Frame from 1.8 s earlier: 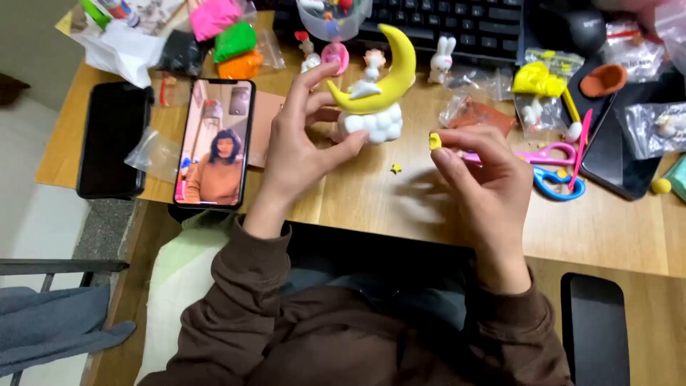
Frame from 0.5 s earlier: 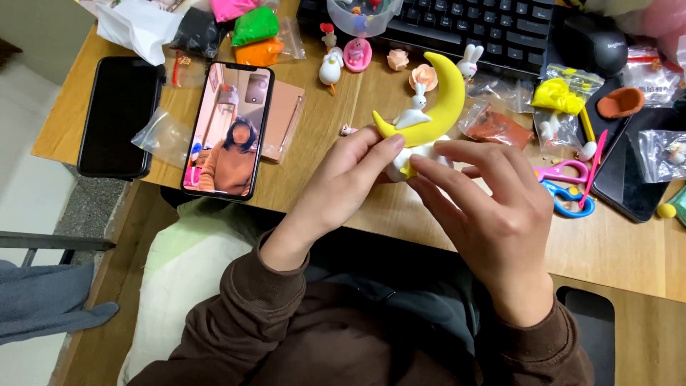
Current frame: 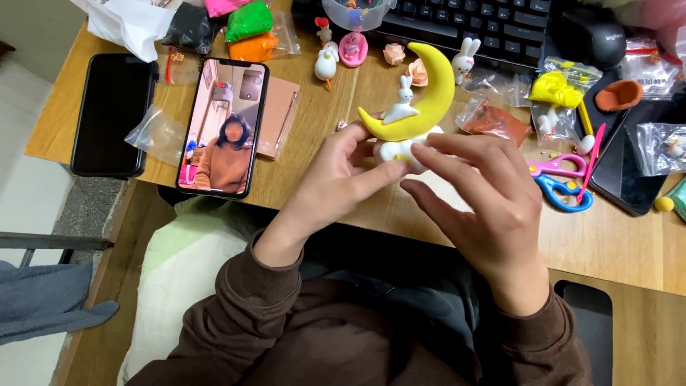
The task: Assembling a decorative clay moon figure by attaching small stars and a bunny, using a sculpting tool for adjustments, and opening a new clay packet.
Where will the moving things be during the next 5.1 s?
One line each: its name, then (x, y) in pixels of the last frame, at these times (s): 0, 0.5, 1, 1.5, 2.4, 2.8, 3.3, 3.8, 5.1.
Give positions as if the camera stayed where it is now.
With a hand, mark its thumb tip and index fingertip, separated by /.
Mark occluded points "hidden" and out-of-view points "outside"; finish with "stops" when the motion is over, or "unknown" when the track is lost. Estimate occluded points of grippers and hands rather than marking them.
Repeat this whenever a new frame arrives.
yellow clay moon with bunny on white cloud: (408, 116) (414, 117) (416, 117) (406, 101) (436, 141) (437, 147) (441, 148) (440, 148) (391, 163)
larger yellow clay star: (402, 159) (401, 161) (402, 162) (383, 140) (395, 176) (395, 181) (399, 182) (398, 182) (366, 191)
left hand: (406, 164)/(405, 130) (405, 166)/(407, 122) (402, 167)/(406, 124) (369, 121)/(378, 98) (385, 155)/(407, 137) (388, 158)/(409, 139) (393, 159)/(414, 140) (393, 164)/(413, 141) (356, 175)/(374, 151)
right hand: (407, 174)/(420, 150) (435, 179)/(458, 131) (440, 169)/(459, 127) (412, 151)/(419, 106) (408, 176)/(415, 167) (407, 173)/(414, 173) (415, 170)/(419, 178) (408, 180)/(419, 176) (380, 190)/(374, 180)

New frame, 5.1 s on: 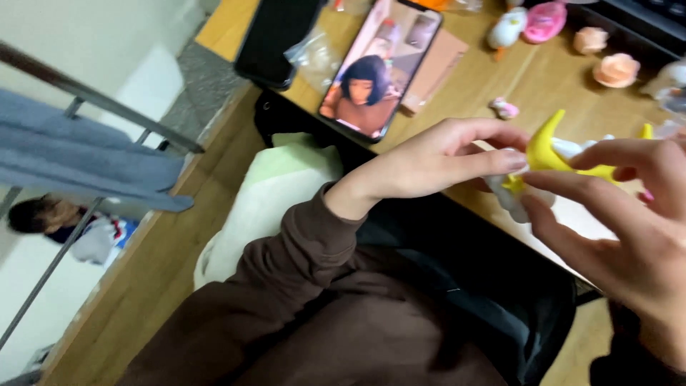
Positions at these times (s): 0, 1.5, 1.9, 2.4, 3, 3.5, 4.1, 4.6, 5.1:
yellow clay moon with bunny on white cloud: (563, 164) (569, 185) (610, 161) (623, 164) (557, 94) (585, 80) (646, 110) (655, 116) (646, 116)
larger yellow clay star: (513, 183) (517, 191) (539, 183) (543, 185) (527, 139) (557, 128) (601, 154) (606, 157) (598, 157)
left hand: (521, 162)/(536, 145) (536, 166)/(556, 163) (550, 156)/(571, 139) (555, 162)/(573, 134) (523, 114)/(540, 93) (545, 105)/(559, 70) (610, 166)/(624, 95) (614, 168)/(637, 97) (608, 165)/(630, 98)
right hand: (529, 189)/(532, 176) (567, 190)/(589, 200) (558, 173)/(574, 183) (564, 179)/(572, 184) outside outside outside (654, 178)/(654, 181) (639, 179)/(647, 178)

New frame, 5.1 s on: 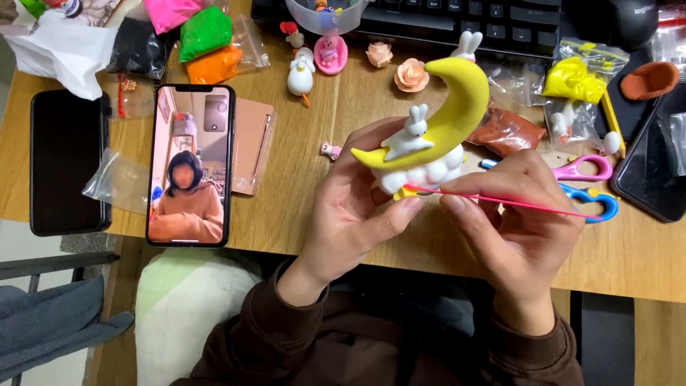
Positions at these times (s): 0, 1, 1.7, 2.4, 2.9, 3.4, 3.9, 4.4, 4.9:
yellow clay moon with bunny on white cloud: (422, 142) (421, 136) (405, 116) (418, 126) (427, 132) (428, 128) (430, 128) (459, 174) (472, 190)
larger yellow clay star: (404, 193) (404, 191) (398, 169) (410, 178) (414, 184) (411, 182) (407, 176) (425, 220) (428, 229)
pink plastic sculpting tool: (504, 202) (519, 202) (496, 203) (514, 207) (515, 192) (569, 182) (645, 142) (661, 171) (661, 171)
left hand: (414, 198)/(404, 127) (413, 195)/(408, 127) (383, 161)/(381, 109) (398, 177)/(394, 113) (404, 178)/(405, 118) (397, 175)/(401, 116) (391, 163)/(411, 128) (418, 207)/(443, 168) (428, 213)/(454, 180)
right hand: (450, 191)/(457, 186) (468, 187)/(470, 189) (447, 181)/(457, 194) (462, 182)/(468, 184) (459, 177)/(463, 177) (504, 171)/(510, 169) (639, 161)/(643, 153) (439, 214)/(445, 208) (445, 219)/(452, 224)

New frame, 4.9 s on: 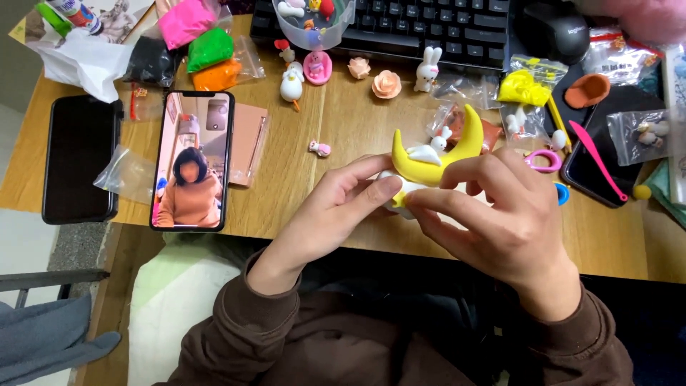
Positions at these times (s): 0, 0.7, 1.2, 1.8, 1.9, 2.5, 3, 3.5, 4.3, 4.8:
yellow clay moon with bunny on white cloud: (432, 161) (393, 119) (382, 107) (378, 125) (370, 113) (369, 132) stops
larger yellow clay star: (399, 198) (368, 160) (364, 147) (360, 162) (353, 150) (356, 159) stops
left hand: (397, 181)/(421, 159) (356, 141)/(374, 121) (376, 158)/(360, 103) (367, 172)/(360, 109) (347, 156)/(328, 92) (350, 149)/(344, 103) (343, 156)/(334, 102) (355, 152)/(350, 100) (344, 159)/(337, 108) (346, 157)/(338, 119)
right hand: (414, 191)/(419, 193) (462, 160)/(462, 149) (393, 164)/(401, 115) (372, 175)/(378, 124) (368, 164)/(375, 112) (371, 166)/(379, 125) (389, 193)/(391, 174) (386, 187)/(394, 179) outside (393, 176)/(417, 115)

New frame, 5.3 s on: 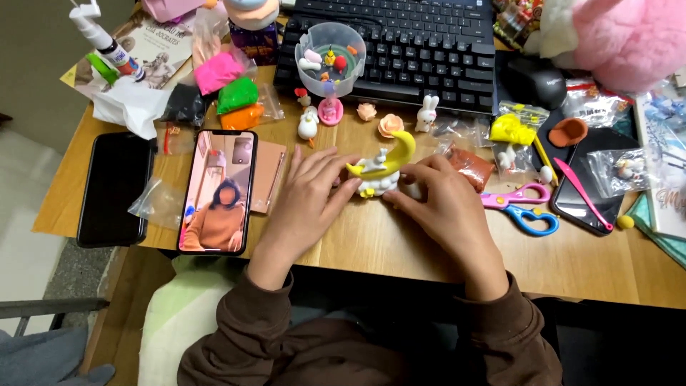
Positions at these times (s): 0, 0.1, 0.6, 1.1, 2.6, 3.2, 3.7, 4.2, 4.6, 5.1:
yellow clay moon with bunny on white cloud: (382, 166) (384, 165) (386, 147) (353, 147) (352, 156) (370, 163) (370, 164) (374, 171) (377, 176) (365, 165)
larger yellow clay star: (369, 192) (368, 193) (374, 192) (344, 192) (343, 194) (359, 204) (360, 205) (361, 212) (362, 213) (352, 208)
smaller yellow clay star: (399, 209) (399, 209) (399, 209) (399, 209) (410, 207) (388, 194) (386, 195) (388, 200) (385, 198) (381, 196)
left hand: (359, 182)/(359, 159) (359, 181)/(360, 159) (389, 223)/(366, 161) (374, 204)/(352, 155) (376, 213)/(349, 157) (385, 224)/(367, 170) (384, 221)/(367, 176) (385, 223)/(371, 176) (386, 223)/(372, 174) (381, 221)/(365, 169)
right hand: (387, 198)/(399, 177) (389, 198)/(399, 176) (407, 199)/(407, 172) (413, 221)/(405, 202) (412, 213)/(412, 203) (395, 195)/(395, 184) (388, 199)/(396, 187) (397, 201)/(418, 181) (394, 202)/(411, 182) (401, 205)/(417, 186)

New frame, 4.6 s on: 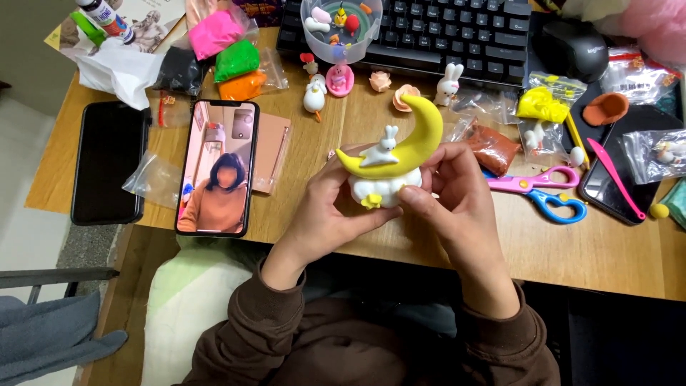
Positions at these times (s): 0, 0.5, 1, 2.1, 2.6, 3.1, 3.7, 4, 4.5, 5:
yellow clay moon with bunny on white cloud: (390, 160) (377, 146) (372, 156) (377, 161) (373, 154) (367, 146) (383, 151) (385, 149) (380, 138) (380, 138)
larger yellow clay star: (372, 200) (361, 194) (364, 198) (368, 200) (365, 196) (360, 192) (366, 191) (362, 184) (364, 166) (363, 166)
smaller yellow clay star: (398, 184) (393, 181) (395, 185) (397, 186) (393, 181) (394, 182) (395, 182) (393, 181) (391, 172) (389, 164)
left hand: (398, 211)/(384, 156) (393, 209)/(376, 150) (393, 204)/(370, 144) (394, 202)/(372, 146) (392, 203)/(367, 142) (388, 195)/(363, 139) (391, 209)/(376, 151) (378, 203)/(371, 133) (340, 168)/(353, 126) (351, 142)/(358, 126)
right hand: (408, 189)/(427, 166) (416, 193)/(435, 172) (405, 187)/(415, 182) (407, 187)/(415, 185) (395, 213)/(417, 183) (376, 224)/(390, 175) (402, 183)/(384, 139) (392, 179)/(385, 145) (391, 158)/(392, 120) (396, 145)/(402, 117)

